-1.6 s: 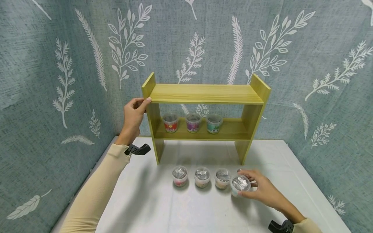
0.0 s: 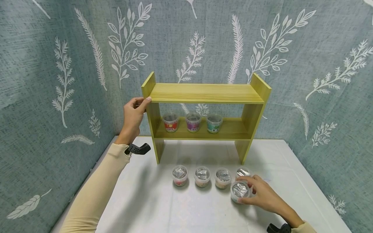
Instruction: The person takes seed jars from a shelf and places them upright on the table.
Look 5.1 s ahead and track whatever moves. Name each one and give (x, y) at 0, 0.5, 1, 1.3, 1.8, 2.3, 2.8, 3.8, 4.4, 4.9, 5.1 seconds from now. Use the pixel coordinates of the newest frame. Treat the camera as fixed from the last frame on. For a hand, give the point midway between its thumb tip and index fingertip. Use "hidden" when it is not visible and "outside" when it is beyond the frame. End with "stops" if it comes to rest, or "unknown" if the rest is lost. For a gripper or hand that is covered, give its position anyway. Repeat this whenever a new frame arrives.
right hand: (231, 189) (232, 175) (229, 159) (227, 152) (224, 141) (220, 131) (216, 125) (210, 119) (209, 118) (210, 119) (211, 120)

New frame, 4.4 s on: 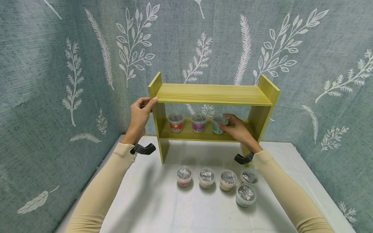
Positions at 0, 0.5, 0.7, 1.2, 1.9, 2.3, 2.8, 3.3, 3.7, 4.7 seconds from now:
seed jar with teal label and foil lid: (220, 125) (221, 125) (222, 127) (222, 130) (222, 136) (223, 139) (224, 146) (227, 153) (227, 158) (226, 173)
right hand: (215, 119) (216, 120) (217, 122) (218, 125) (218, 132) (218, 137) (220, 143) (223, 150) (223, 155) (222, 170)

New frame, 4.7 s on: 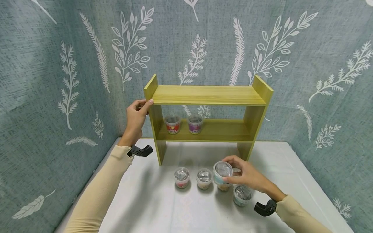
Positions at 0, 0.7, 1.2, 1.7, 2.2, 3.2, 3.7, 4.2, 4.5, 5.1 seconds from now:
seed jar with teal label and foil lid: (223, 173) (221, 184) (220, 188) (221, 193) (221, 195) stops
right hand: (218, 170) (216, 180) (215, 185) (215, 189) (214, 192) (215, 193) (214, 183) (211, 170) (210, 162) (207, 150)

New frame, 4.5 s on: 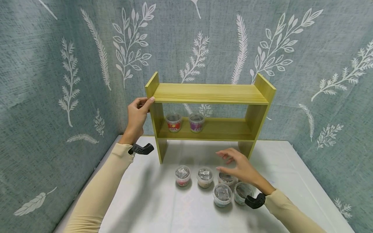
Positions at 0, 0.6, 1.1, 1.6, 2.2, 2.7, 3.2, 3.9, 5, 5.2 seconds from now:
seed jar with purple label and foil lid: (196, 122) (196, 122) (196, 122) (196, 122) (196, 122) (197, 123) (197, 123) (197, 122) (203, 126) (204, 128)
right hand: (212, 161) (208, 148) (207, 140) (203, 132) (199, 123) (197, 120) (194, 119) (192, 117) (198, 121) (199, 123)

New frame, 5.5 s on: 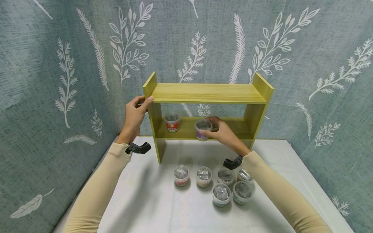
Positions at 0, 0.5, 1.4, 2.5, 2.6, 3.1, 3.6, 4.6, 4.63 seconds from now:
seed jar with purple label and foil lid: (203, 130) (204, 134) (207, 147) (205, 163) (204, 164) (202, 172) (201, 179) (200, 188) (200, 188)
right hand: (197, 125) (200, 132) (202, 143) (200, 159) (200, 160) (197, 167) (195, 176) (194, 186) (194, 186)

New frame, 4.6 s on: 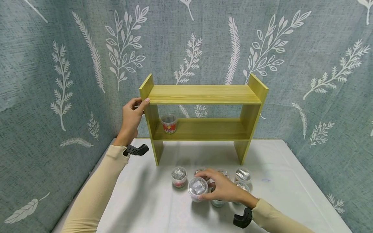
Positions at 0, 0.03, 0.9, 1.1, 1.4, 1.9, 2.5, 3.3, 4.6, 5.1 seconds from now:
seed jar with purple label and foil lid: (198, 189) (198, 189) (196, 194) stops
right hand: (192, 186) (192, 187) (190, 193) (189, 194) (189, 196) (190, 193) (190, 178) (185, 148) (172, 121) (168, 119)

